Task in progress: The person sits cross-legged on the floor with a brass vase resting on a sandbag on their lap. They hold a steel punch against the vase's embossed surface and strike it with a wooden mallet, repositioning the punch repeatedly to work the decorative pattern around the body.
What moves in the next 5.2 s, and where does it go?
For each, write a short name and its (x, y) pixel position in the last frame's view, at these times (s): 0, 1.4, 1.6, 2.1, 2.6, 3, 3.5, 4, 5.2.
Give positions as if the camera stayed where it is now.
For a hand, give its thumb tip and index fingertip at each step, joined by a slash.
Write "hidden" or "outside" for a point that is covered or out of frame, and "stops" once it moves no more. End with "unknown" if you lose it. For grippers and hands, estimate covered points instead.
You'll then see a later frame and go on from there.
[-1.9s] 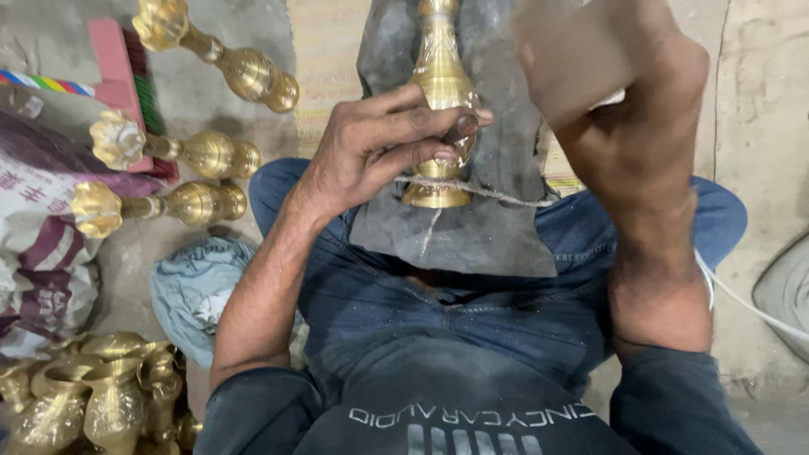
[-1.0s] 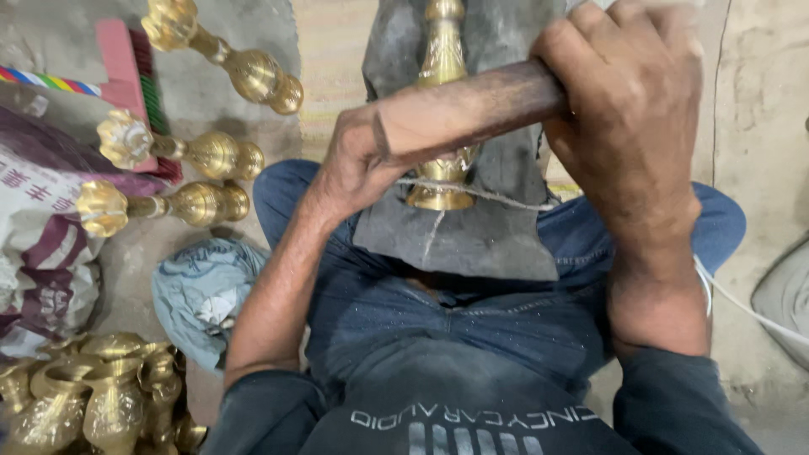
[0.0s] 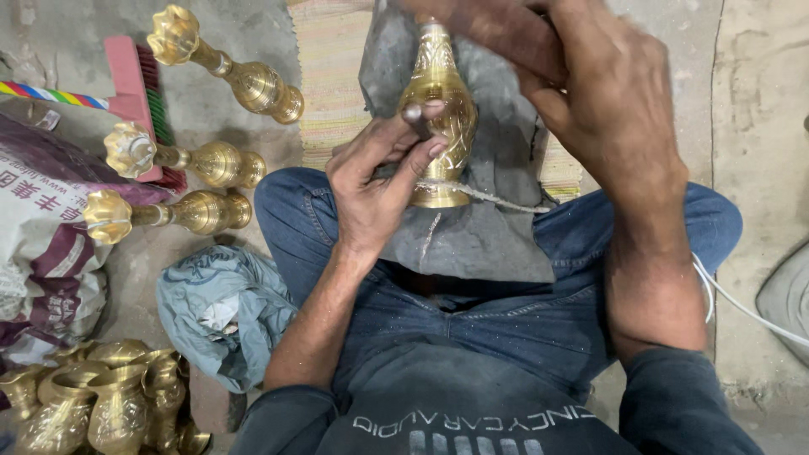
wooden mallet: (506, 30) (537, 62) (546, 56) (561, 45) (527, 80) (547, 45) (526, 83) (530, 79) (503, 104)
steel punch: (420, 124) (450, 125) (449, 122) (452, 122) (448, 132) (448, 119) (448, 133) (444, 135) hidden
left hand: (438, 148)/(427, 115) (453, 152)/(441, 117) (455, 150)/(444, 108) (455, 153)/(444, 116) (456, 152)/(448, 121) (454, 152)/(440, 112) (453, 155)/(445, 124) (449, 160)/(443, 125) (449, 165)/(441, 138)
right hand: (530, 78)/(536, 18) (584, 79)/(582, 37) (584, 78)/(587, 33) (588, 78)/(582, 51) (596, 102)/(594, 74) (568, 88)/(572, 33) (562, 80)/(563, 50) (594, 90)/(588, 68) (569, 99)/(559, 76)

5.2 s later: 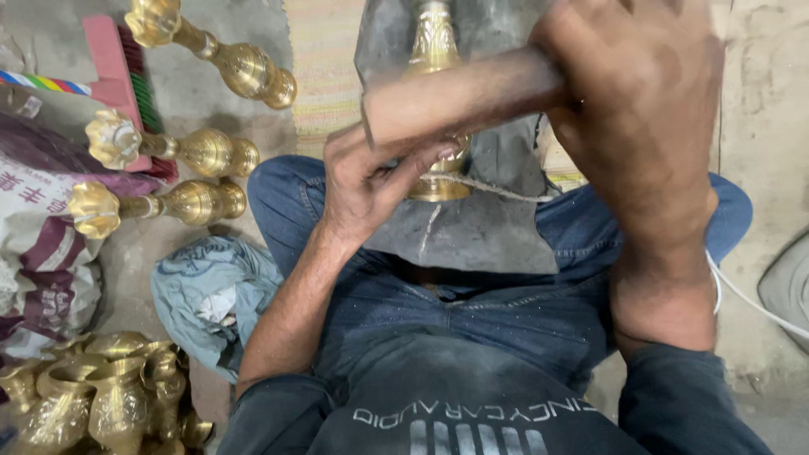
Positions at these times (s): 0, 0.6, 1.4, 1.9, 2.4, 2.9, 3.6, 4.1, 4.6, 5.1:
wooden mallet: (506, 88) (585, 39) (508, 85) (563, 51) (540, 49) (508, 89) (451, 51) outside outside (598, 73)
steel punch: hidden (437, 123) (445, 125) (449, 126) (450, 124) (399, 120) (330, 114) (440, 38) (503, 48) (523, 95)
embossed brass vase: (436, 61) (436, 61) (436, 61) (436, 61) (436, 61) (436, 61) (436, 107) (456, 112) stops
left hand: (449, 153)/(441, 125) (445, 151)/(440, 109) (437, 154)/(433, 131) (456, 153)/(449, 113) (448, 154)/(438, 120) (451, 159)/(442, 132) (359, 126)/(345, 92) (454, 73)/(444, 25) (498, 87)/(513, 38) (501, 124)/(526, 87)
right hand: (576, 82)/(567, 58) (596, 82)/(594, 71) (580, 85)/(578, 63) (563, 64)/(587, 35) (583, 82)/(574, 61) (591, 89)/(580, 72) (440, 124)/(481, 40) (490, 56)/(531, 37) outside (564, 8)/(603, 10)

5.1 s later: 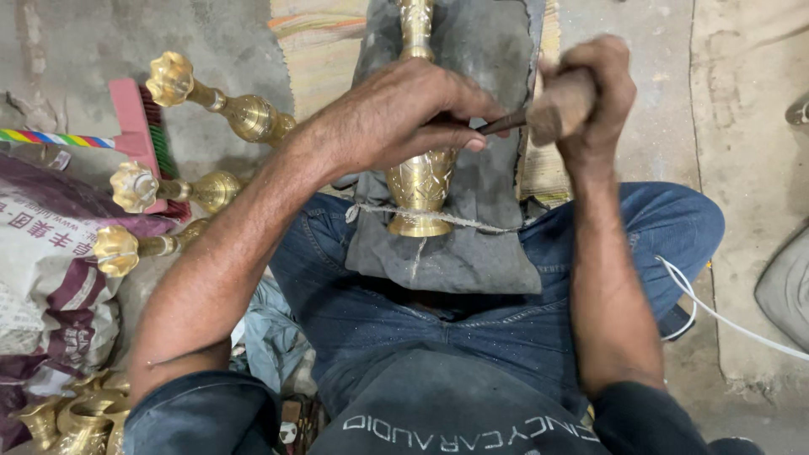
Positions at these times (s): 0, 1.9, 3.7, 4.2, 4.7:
wooden mallet: (566, 101) (441, 60) hidden (537, 37) (606, 73)
steel punch: (498, 125) (399, 126) (417, 91) (467, 87) (487, 89)
left hand: (479, 152)/(500, 117) (419, 134)/(395, 136) (439, 119)/(413, 104) (468, 118)/(454, 88) (483, 123)/(480, 84)
right hand: (529, 47)/(564, 47) (549, 41)/(543, 19) unknown

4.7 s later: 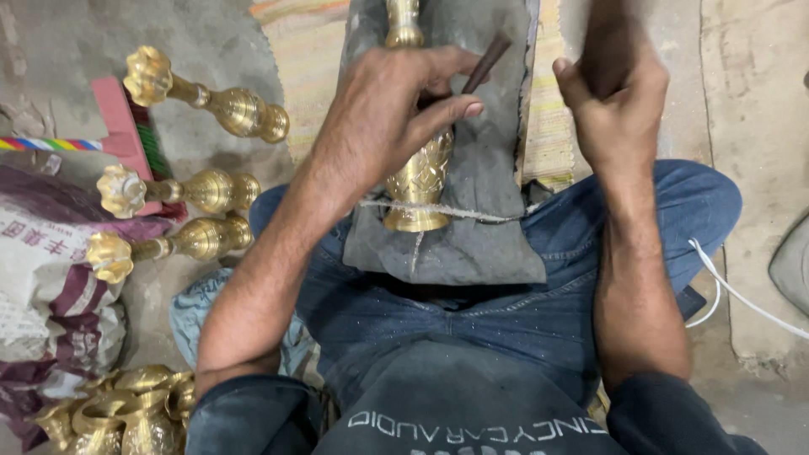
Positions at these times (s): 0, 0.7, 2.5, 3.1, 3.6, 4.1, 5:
wooden mallet: (611, 44) (638, 87) outside outside outside outside outside
steel punch: (482, 70) (513, 117) (418, 55) (423, 57) (428, 57) (431, 66) (434, 86)
left hand: (479, 106)/(475, 64) (491, 138)/(511, 107) (436, 75)/(428, 48) (440, 79)/(432, 49) (442, 78)/(432, 53) (443, 88)/(433, 63) (447, 110)/(437, 82)
right hand: (561, 71)/(578, 71) (564, 93)/(576, 103) outside outside (515, 12)/outside (519, 27)/outside (541, 47)/(534, 4)

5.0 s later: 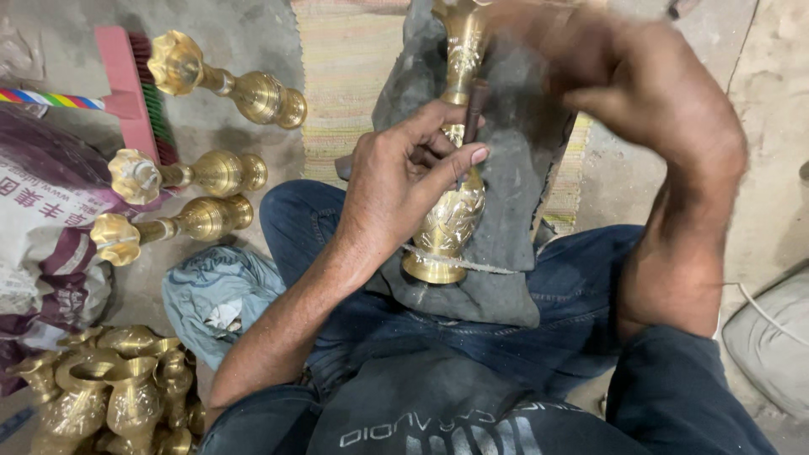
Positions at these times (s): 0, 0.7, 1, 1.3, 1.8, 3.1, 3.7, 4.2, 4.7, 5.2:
wooden mallet: (562, 38) (548, 59) (564, 27) (530, 67) (537, 59) (569, 20) (542, 51) (561, 28) (521, 63) (538, 46)
right hand: (577, 100)/(581, 61) (581, 84)/(574, 42) (550, 84)/(583, 57) (561, 91)/(571, 42) (562, 89)/(583, 59) (554, 90)/(571, 61) (553, 80)/(574, 54) (559, 100)/(556, 60) (553, 91)/(572, 59) (553, 81)/(565, 48)

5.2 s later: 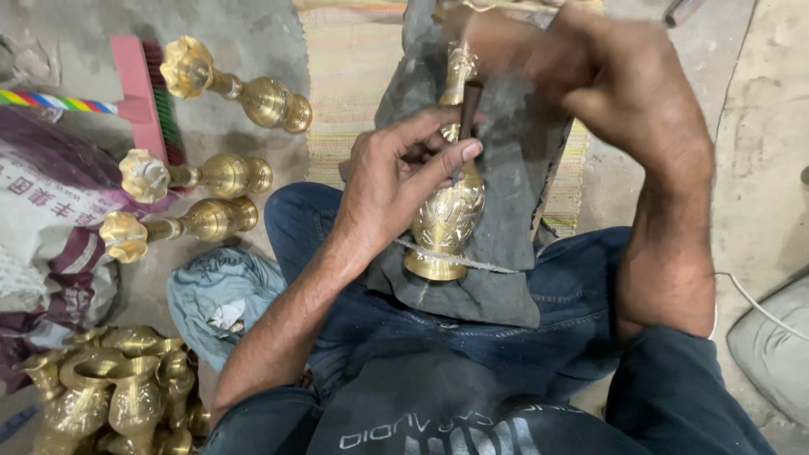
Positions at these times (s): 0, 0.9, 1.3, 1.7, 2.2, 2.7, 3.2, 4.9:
wooden mallet: (537, 51) (557, 31) (564, 33) (562, 36) (506, 65) (556, 33) (562, 40) (546, 12)
steel punch: (466, 124) (463, 123) (465, 124) (469, 125) (470, 125) (471, 127) (472, 127) (450, 117)
left hand: (470, 156)/(472, 118) (470, 153)/(472, 115) (473, 152)/(475, 110) (474, 152)/(477, 110) (477, 152)/(478, 113) (477, 155)/(482, 115) (478, 154)/(483, 116) (464, 145)/(455, 100)
right hand: (551, 84)/(563, 52) (556, 74)/(585, 50) (545, 92)/(554, 71) (536, 85)/(564, 73) (527, 80)/(560, 60) (534, 81)/(565, 60) (537, 84)/(559, 54) (524, 36)/(561, 14)

